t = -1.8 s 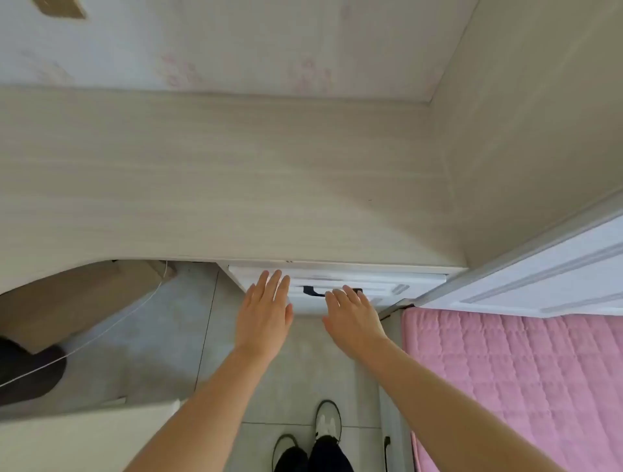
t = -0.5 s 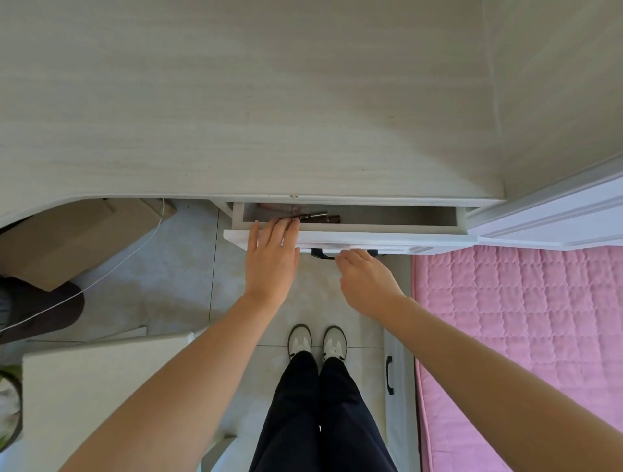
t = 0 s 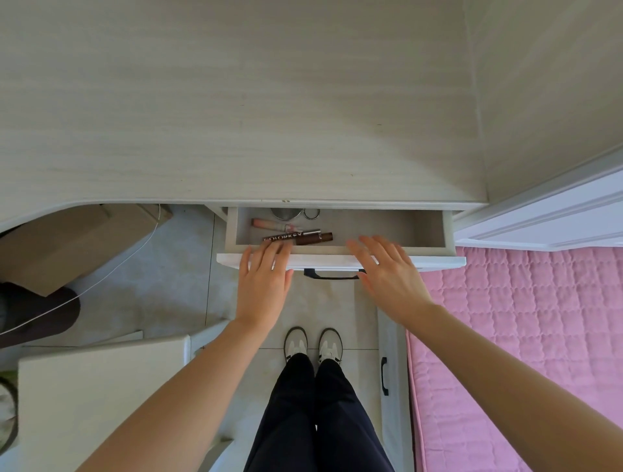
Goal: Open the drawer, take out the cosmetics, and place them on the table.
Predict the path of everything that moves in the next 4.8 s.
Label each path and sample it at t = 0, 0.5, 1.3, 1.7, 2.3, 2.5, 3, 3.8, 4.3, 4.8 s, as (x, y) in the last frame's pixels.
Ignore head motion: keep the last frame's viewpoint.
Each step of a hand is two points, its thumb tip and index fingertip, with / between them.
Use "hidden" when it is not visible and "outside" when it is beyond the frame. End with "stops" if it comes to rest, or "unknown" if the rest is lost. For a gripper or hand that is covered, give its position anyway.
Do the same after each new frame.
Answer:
white drawer with black handle: (340, 241) (340, 258) (341, 284) stops
round silver compact with ring: (287, 213) (287, 213) (287, 213) (287, 213) (290, 268) (288, 268) (287, 270) (282, 268) (253, 230) (212, 124)
ornate blue and gold compact: hidden hidden (326, 228) (326, 228) (326, 228) (326, 228) (325, 239) (332, 270) (329, 232) (295, 147)
left hand: (285, 269)/(284, 245) (283, 297)/(290, 277) (288, 359)/(288, 340) (289, 300)/(288, 302) (290, 279)/(276, 256) (292, 280)/(274, 255) (295, 286)/(276, 267) (287, 266)/(269, 263) (258, 230)/(246, 215) (225, 129)/(211, 114)
right hand: (370, 272)/(358, 244) (385, 309)/(362, 280) (369, 360)/(357, 334) (364, 307)/(359, 296) (328, 255)/(328, 226) (328, 259)/(326, 232) (323, 254)/(332, 219) (327, 291)/(329, 246) (309, 258)/(330, 206) (278, 168)/(302, 121)

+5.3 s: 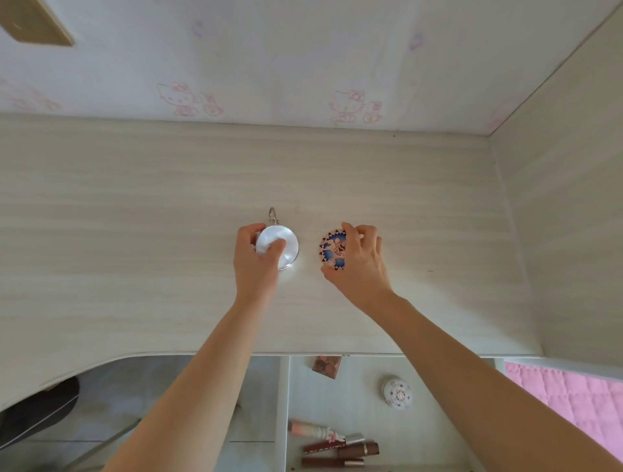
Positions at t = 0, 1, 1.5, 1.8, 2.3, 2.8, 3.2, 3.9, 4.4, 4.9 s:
round silver compact with ring: (277, 247) (277, 248) (284, 229) stops
ornate blue and gold compact: (339, 250) (326, 246) (326, 228) stops
square brown eyeshadow palette: (327, 366) (327, 366) (327, 366) (327, 366) (327, 366) (327, 366) (329, 364) (336, 385) (345, 413) (336, 409)
small white patterned jar: (396, 392) (396, 392) (396, 392) (396, 392) (396, 392) (396, 392) (396, 392) (390, 400) (397, 411) (399, 413)
left hand: (279, 241)/(265, 225) (289, 260)/(281, 234) (294, 243)/(288, 220) (294, 252)/(285, 226) (324, 377)/(327, 353) (333, 405)/(333, 383) (335, 367)/(318, 343) (338, 388)/(332, 366) (353, 415)/(343, 395) (340, 410)/(331, 386)
right hand: (325, 264)/(345, 222) (329, 267)/(323, 240) (331, 251)/(319, 223) (326, 263)/(330, 229) (378, 375)/(377, 341) (408, 428)/(408, 397) (394, 401)/(406, 375) (391, 412)/(382, 384) (392, 429)/(386, 393) (387, 432)/(397, 388)

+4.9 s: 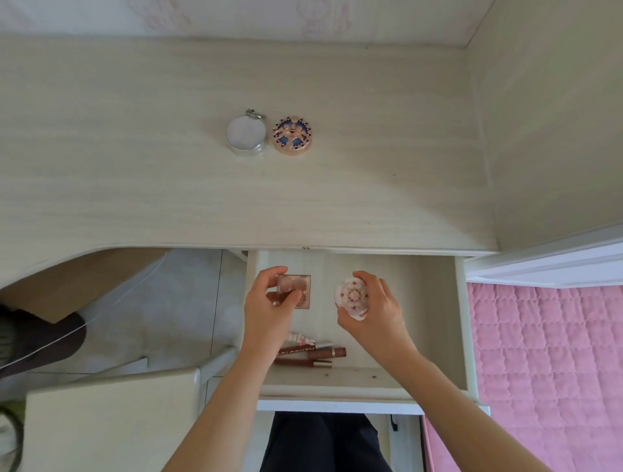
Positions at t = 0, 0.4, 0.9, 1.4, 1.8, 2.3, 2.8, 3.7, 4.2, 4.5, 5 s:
square brown eyeshadow palette: (293, 291) (263, 230) (249, 199) (252, 201) (250, 199) (248, 172) stops
small white patterned jar: (353, 297) (325, 239) (295, 199) (286, 198) (287, 198) (289, 170) stops
left hand: (297, 292)/(288, 269) (265, 233)/(256, 207) (253, 199)/(242, 175) (253, 201)/(237, 182) (262, 217)/(259, 197) (256, 182)/(255, 170) (262, 216)/(264, 199) (292, 332)/(304, 317) (287, 334)/(295, 325) (285, 334)/(293, 330) (283, 339)/(292, 327)
right hand: (339, 311)/(352, 275) (312, 254)/(326, 217) (286, 211)/(296, 173) (275, 210)/(290, 178) (280, 212)/(292, 178) (281, 185)/(294, 149) (300, 216)/(308, 179) (331, 343)/(327, 330) (310, 349)/(315, 333) (311, 347)/(314, 337) (315, 348)/(317, 343)

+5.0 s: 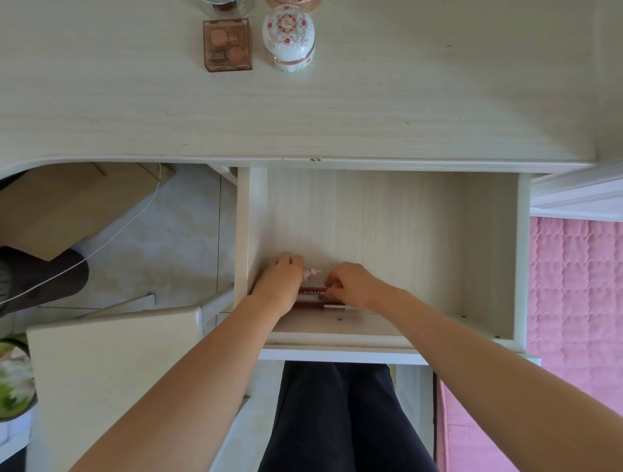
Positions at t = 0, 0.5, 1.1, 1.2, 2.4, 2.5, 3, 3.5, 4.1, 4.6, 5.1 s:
pink and white lip gloss tube: (295, 276) (301, 278) (304, 289) (305, 294) (300, 281) (303, 274) (331, 286) (356, 206) (367, 59) (357, 28) (362, 16)
red lettered pencil with silver cap: (319, 293) (355, 267) (339, 280) (337, 285) (368, 293) (374, 282) (412, 255) (449, 184) (428, 53) (415, 6) (411, 6)
thick brown lipstick tube: (337, 294) (337, 294) (338, 296) (338, 297) (373, 304) (378, 295) (417, 287) (446, 218) (419, 66) (404, 13) (397, 17)
slim brown pencil with rose-gold cap: (313, 306) (313, 306) (313, 306) (315, 307) (307, 284) (310, 275) (347, 278) (374, 200) (382, 62) (385, 36) (376, 33)
left hand: (288, 279)/(298, 266) (312, 278)/(303, 277) (312, 292)/(303, 303) (308, 300)/(304, 306) (303, 287)/(304, 287) (306, 283)/(306, 284) (358, 282)/(357, 275) (389, 199)/(385, 190) (390, 60)/(387, 52) (367, 36)/(365, 29) (368, 30)/(367, 21)
right hand: (325, 289)/(328, 284) (356, 277)/(360, 278) (346, 286)/(347, 290) (347, 289)/(347, 292) (373, 303)/(380, 304) (382, 295)/(384, 297) (422, 282)/(408, 279) (446, 222)/(435, 210) (427, 79)/(415, 75) (412, 21)/(409, 27) (402, 20)/(404, 32)

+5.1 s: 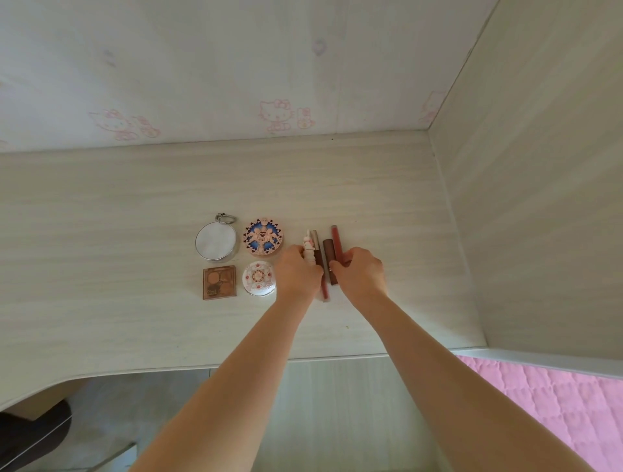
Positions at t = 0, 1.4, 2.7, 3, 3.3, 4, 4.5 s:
white drawer with black handle: (341, 418) (341, 418) (344, 420) (344, 420) (344, 411) (342, 388) (341, 376)
left hand: (314, 266)/(313, 258) (304, 393)/(309, 360) outside outside outside (300, 443)/(302, 412) (295, 412)/(295, 388)
right hand: (335, 259)/(338, 263) (375, 392)/(371, 361) outside outside outside/(378, 470) (377, 434)/(369, 404) (376, 402)/(367, 374)

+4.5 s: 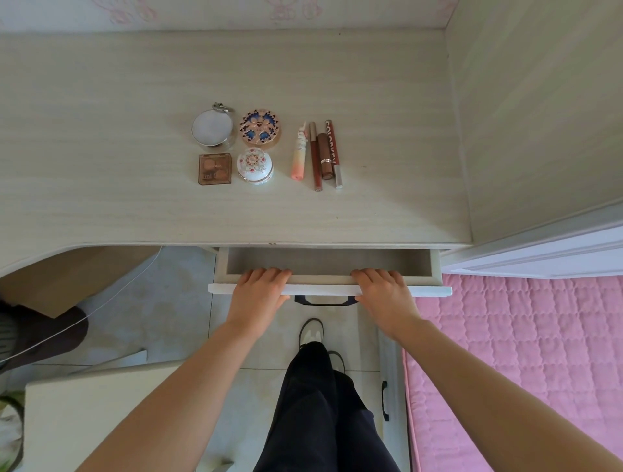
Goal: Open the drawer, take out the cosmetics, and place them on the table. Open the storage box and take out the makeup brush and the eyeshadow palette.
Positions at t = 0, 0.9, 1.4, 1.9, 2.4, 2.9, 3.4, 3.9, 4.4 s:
white drawer with black handle: (329, 274) (328, 274) (326, 267) (326, 258) (325, 259) (324, 264) stops
left hand: (283, 297)/(285, 277) (267, 277)/(270, 283) (269, 265)/(270, 269) (268, 261)/(271, 260) (267, 258)/(270, 258) (280, 284)/(277, 271) (341, 337)/(348, 313) (376, 389)/(402, 364) outside
right hand: (359, 294)/(354, 270) (396, 277)/(395, 287) (394, 268)/(392, 267) (393, 262)/(388, 262) (390, 259)/(386, 258) (392, 283)/(394, 287) (421, 382)/(427, 347) outside/(470, 452) outside

